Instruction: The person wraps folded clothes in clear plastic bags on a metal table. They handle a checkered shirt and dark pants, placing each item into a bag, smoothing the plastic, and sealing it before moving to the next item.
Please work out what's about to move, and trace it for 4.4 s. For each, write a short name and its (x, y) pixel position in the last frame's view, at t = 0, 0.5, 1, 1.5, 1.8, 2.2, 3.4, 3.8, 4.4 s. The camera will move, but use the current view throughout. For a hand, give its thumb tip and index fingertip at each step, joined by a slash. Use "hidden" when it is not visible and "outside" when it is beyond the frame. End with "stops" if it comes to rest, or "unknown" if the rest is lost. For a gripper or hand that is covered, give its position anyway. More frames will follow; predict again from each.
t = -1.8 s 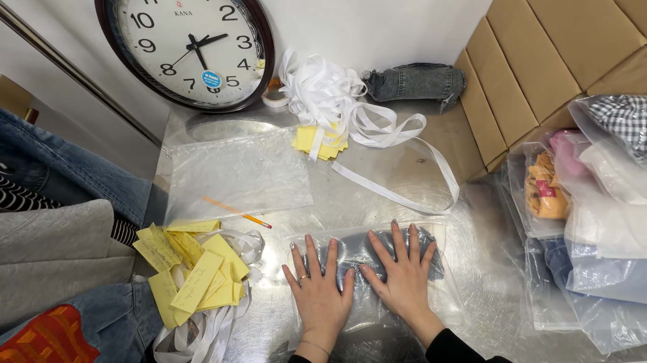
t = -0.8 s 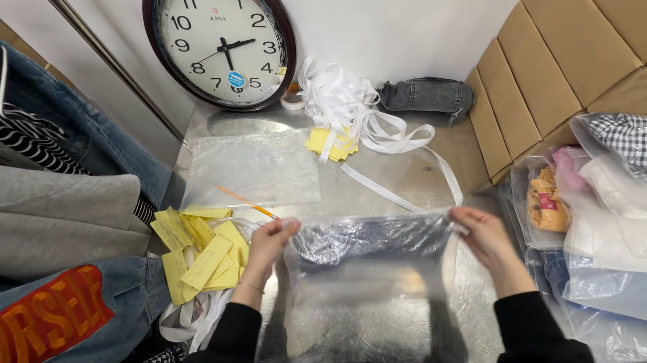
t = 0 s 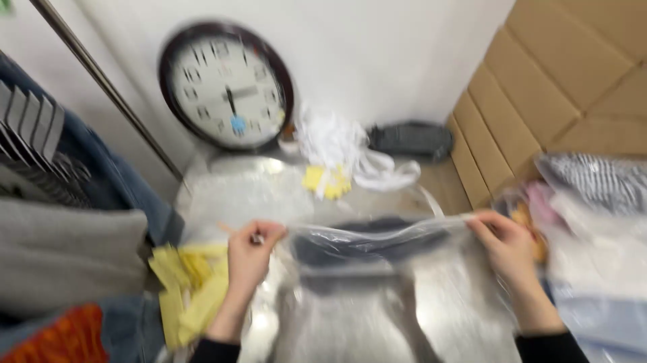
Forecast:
dark pants in clear plastic bag: (369, 245) (366, 233) (372, 234) (365, 311) (359, 309) (360, 307) (360, 316) (360, 322) (568, 283)
left hand: (284, 230)/(280, 232) (283, 221)/(277, 230) (290, 241)/(280, 248) outside (363, 282)/(340, 259) (364, 311)/(349, 273) (332, 328)/(303, 293) (307, 298)/(298, 303) (496, 250)/(468, 237)
right hand: (472, 221)/(469, 223) (451, 206)/(450, 212) (466, 226)/(462, 228) outside (377, 275)/(392, 253) (363, 303)/(374, 271) (397, 317)/(419, 285) (429, 299)/(424, 311) outside

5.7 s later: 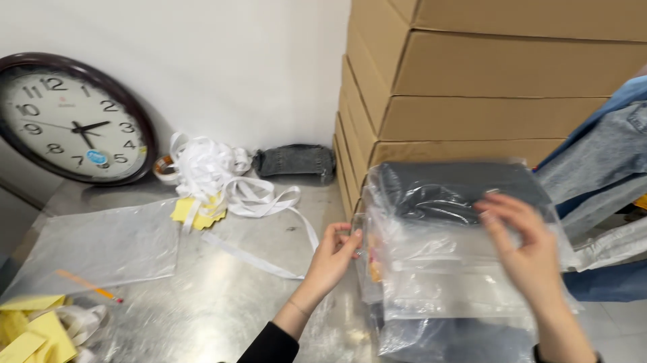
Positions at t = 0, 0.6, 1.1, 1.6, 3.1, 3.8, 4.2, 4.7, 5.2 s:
dark pants in clear plastic bag: (455, 210) (301, 206) stops
clear plastic bag: (106, 247) (106, 247) (106, 247) (102, 247) (200, 342) (150, 307) (154, 299) (193, 275) (190, 279)
left hand: (358, 232)/(352, 231) (120, 292)/(131, 287) (83, 296)/(94, 291) (97, 294)/(102, 289) (128, 299)/(184, 302) (99, 354)/(138, 340) outside outside outside
right hand: (486, 218)/(481, 209) (243, 257)/(236, 261) (199, 251)/(200, 250) (166, 244)/(192, 237) outside outside (240, 217)/(243, 213) (235, 194)/(239, 172) outside/(238, 355)

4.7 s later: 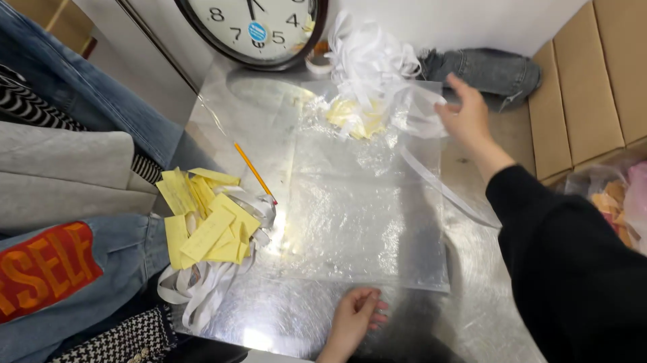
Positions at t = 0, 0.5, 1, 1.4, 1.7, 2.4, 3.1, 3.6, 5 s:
clear plastic bag: (364, 187) (365, 191) (364, 186) (364, 185) (362, 184) (362, 184) (362, 184) (355, 205) (405, 227)
folded gray denim garment: (481, 73) (481, 73) (481, 73) (481, 73) (481, 73) (481, 73) (501, 80) (459, 274) (412, 205)
left hand: (376, 293)/(380, 294) (366, 277)/(362, 274) (396, 287)/(394, 279) (284, 278)/(282, 274) (302, 262)/(300, 250) (410, 159)/(404, 135) (377, 210)/(378, 191) (343, 271)/(347, 260) (351, 290)/(338, 259)
right hand: (437, 104)/(449, 75) (419, 301)/(418, 280) (421, 285)/(421, 281) (427, 285)/(422, 277) (428, 301)/(422, 279) (496, 76)/(486, 93) (557, 64)/(534, 58) (493, 262)/(466, 262) (435, 197)/(423, 195)

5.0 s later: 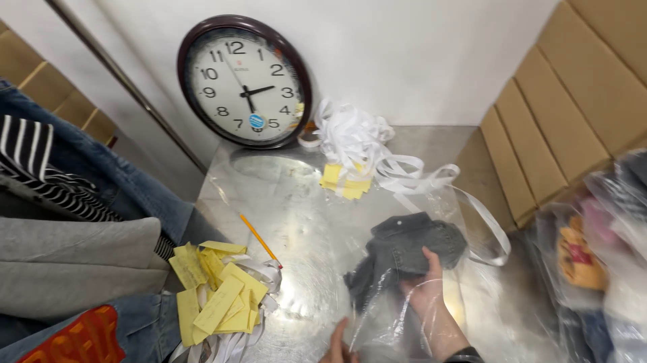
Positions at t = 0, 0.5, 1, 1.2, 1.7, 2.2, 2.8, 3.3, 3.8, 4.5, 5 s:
clear plastic bag: (404, 277) (395, 255) (407, 284) (402, 284) (407, 288) (393, 303) (380, 289) (387, 332) (383, 314) (388, 324) (393, 320)
folded gray denim garment: (404, 254) (379, 188) (381, 211) (381, 211) (381, 211) (378, 223) (377, 223) (399, 322) (390, 329) (393, 323) (397, 322)
right hand: (422, 245)/(412, 244) (385, 170)/(380, 174) (422, 284)/(428, 273) (469, 349)/(473, 326) outside outside (458, 317)/(428, 299) (463, 362)/outside (475, 343)/(478, 351) (399, 320)/(407, 292) (465, 293)/(474, 291)

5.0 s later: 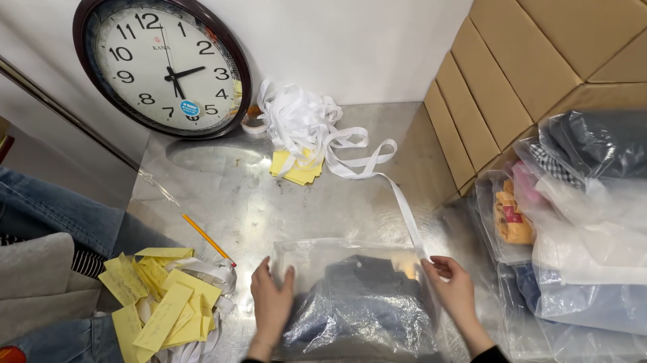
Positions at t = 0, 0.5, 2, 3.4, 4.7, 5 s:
clear plastic bag: (359, 297) (352, 262) (342, 305) (448, 266) outside outside
folded gray denim garment: (362, 300) (352, 269) (339, 288) (446, 241) outside outside
left hand: (293, 269)/(271, 258) (278, 238)/(263, 222) (341, 316)/(320, 280) (354, 249)/(356, 249) outside outside/(646, 136)
right hand: (422, 263)/(430, 259) (429, 236)/(434, 221) (361, 296)/(371, 264) (573, 244)/(571, 246) outside outside

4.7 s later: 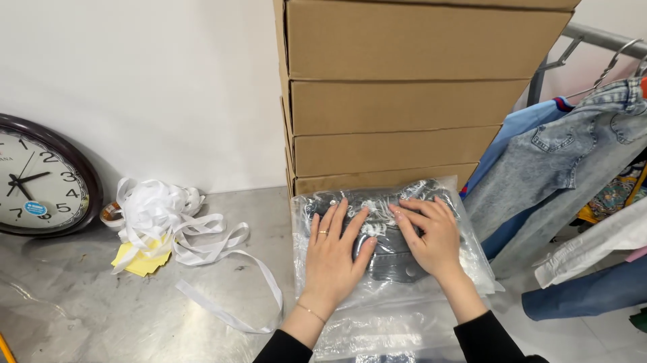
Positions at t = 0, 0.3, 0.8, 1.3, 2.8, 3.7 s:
clear plastic bag: (389, 247) (388, 247) (383, 254) (383, 254) (388, 251) (373, 250)
folded gray denim garment: (384, 234) (381, 234) (378, 243) (378, 243) (390, 240) (372, 239)
left hand: (375, 241)/(366, 211) (374, 244)/(364, 216) (333, 262)/(323, 224) outside (328, 250)/(294, 233) (324, 243)/(305, 242)
right hand: (398, 217)/(391, 211) (395, 218)/(389, 214) (399, 235)/(394, 220) outside/(243, 350) (423, 254)/(461, 205) (400, 222)/(404, 210)

